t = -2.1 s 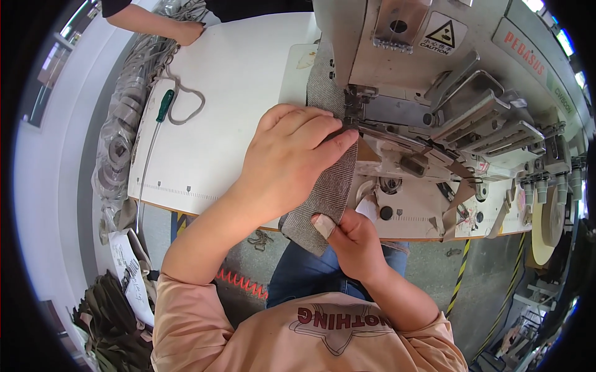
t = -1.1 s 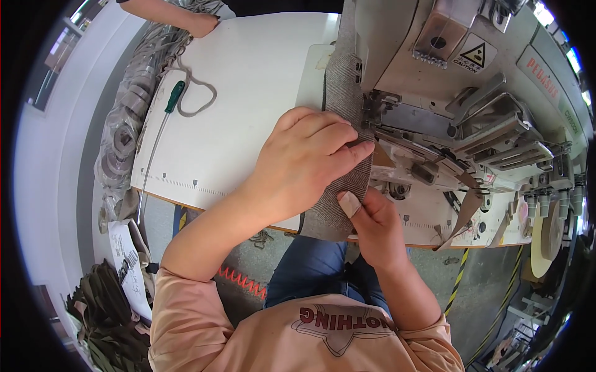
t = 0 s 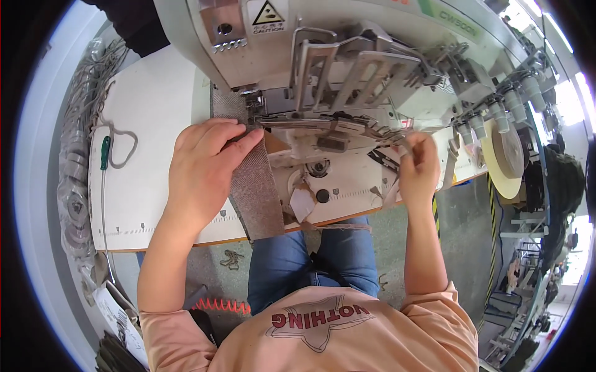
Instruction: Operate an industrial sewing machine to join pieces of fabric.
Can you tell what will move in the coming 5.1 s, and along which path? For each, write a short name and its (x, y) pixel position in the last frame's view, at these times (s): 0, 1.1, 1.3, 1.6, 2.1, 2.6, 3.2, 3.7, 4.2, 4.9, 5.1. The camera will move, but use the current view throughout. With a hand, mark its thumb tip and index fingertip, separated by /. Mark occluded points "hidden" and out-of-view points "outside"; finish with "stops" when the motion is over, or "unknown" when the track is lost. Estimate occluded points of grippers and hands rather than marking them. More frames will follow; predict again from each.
long grey herringbone fabric strip: (250, 158) (251, 169) (249, 171) (252, 171) (253, 168) (254, 171) (254, 169) (257, 169) (253, 160) (254, 163) (244, 130)
brown binding tape: (406, 149) (433, 213) (436, 222) (430, 224) (425, 208) (424, 202) (427, 201) (427, 198) (426, 196) stops
left hand: (236, 156)/(256, 133) (224, 154)/(254, 132) (225, 157)/(253, 133) (232, 160)/(253, 136) (240, 161)/(260, 139) (237, 163)/(261, 141) (235, 161)/(259, 138) (236, 160)/(260, 138) (252, 163)/(265, 140) stops
right hand: (404, 150)/(408, 139) (429, 239)/(423, 230) (436, 268)/(432, 263) (441, 281)/(438, 279) (446, 272)/(444, 270) (446, 269)/(442, 267) (446, 263)/(440, 259) (448, 261)/(440, 254) (448, 258)/(440, 251) (448, 253)/(439, 246) (448, 254)/(440, 247)

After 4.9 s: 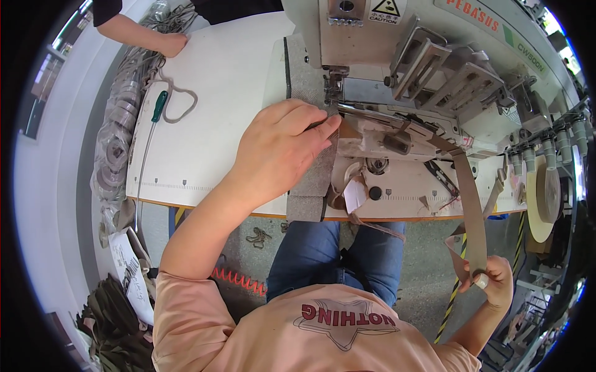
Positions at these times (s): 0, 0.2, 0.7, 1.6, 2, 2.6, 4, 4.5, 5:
long grey herringbone fabric strip: (321, 144) (319, 110) (313, 103) (311, 90) (310, 89) (313, 94) (311, 87) stops
brown binding tape: (473, 214) (473, 211) (475, 210) (477, 194) (475, 198) (475, 203) stops
right hand: (476, 278)/(468, 270) (475, 279)/(469, 271) (475, 277)/(471, 267) (480, 271)/(478, 258) (481, 269)/(475, 260) (480, 270)/(474, 257) (478, 270)/(472, 256) unknown

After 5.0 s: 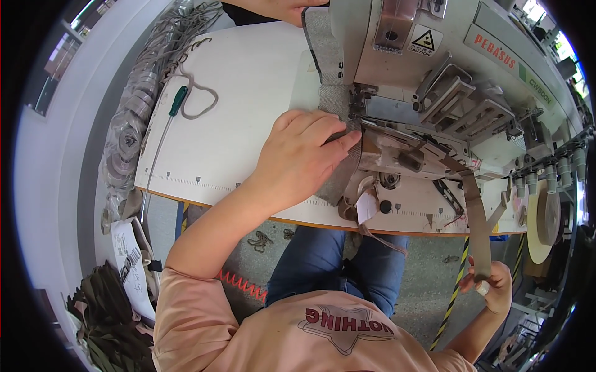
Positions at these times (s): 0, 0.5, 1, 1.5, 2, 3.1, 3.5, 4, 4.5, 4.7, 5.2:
long grey herringbone fabric strip: (333, 97) (336, 93) (333, 93) (332, 80) (330, 71) (330, 66) (326, 48) (314, 13) (297, 19) (243, 27) (208, 90)
brown binding tape: (477, 223) (478, 225) (476, 224) (478, 222) hidden (480, 219) (479, 218) (461, 212) (456, 218) (451, 217) (450, 215)
left hand: (335, 157)/(354, 138) (337, 152)/(353, 135) (331, 148)/(351, 132) (336, 147)/(354, 131) (329, 148)/(351, 136) (327, 141)/(347, 126) (324, 129)/(340, 117) (330, 43)/(343, 38) (353, 45)/(360, 47) (315, 36)/(311, 36) (289, 83)/(289, 89)

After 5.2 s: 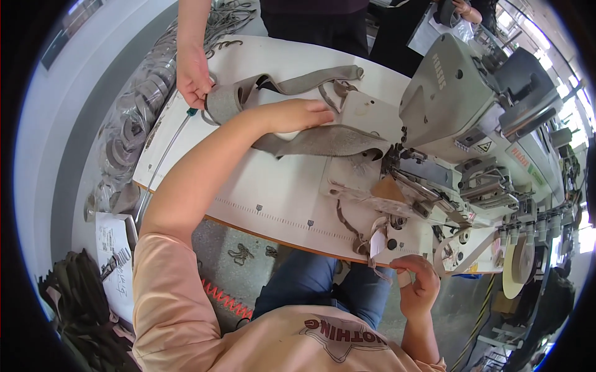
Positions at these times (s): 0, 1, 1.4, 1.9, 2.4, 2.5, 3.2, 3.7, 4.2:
long grey herringbone fabric strip: (244, 100) (229, 138) (230, 175) (220, 168) (200, 191) (197, 196) (195, 196) (210, 176) (213, 145)
left hand: (329, 117)/(323, 121) (237, 174)/(242, 167) (227, 204)/(229, 208) (186, 188)/(181, 194) (168, 183)/(159, 167) (165, 185)/(158, 164) (162, 191)/(158, 168) (164, 178)/(163, 160) (170, 143)/(175, 136)
right hand: (401, 268)/(401, 263) (324, 159)/(305, 161) (335, 158)/(323, 162) (345, 161)/(331, 160) (328, 170)/(324, 151) (325, 165)/(319, 145) (322, 164)/(305, 149) (289, 229)/(274, 204) (370, 235)/(373, 217)

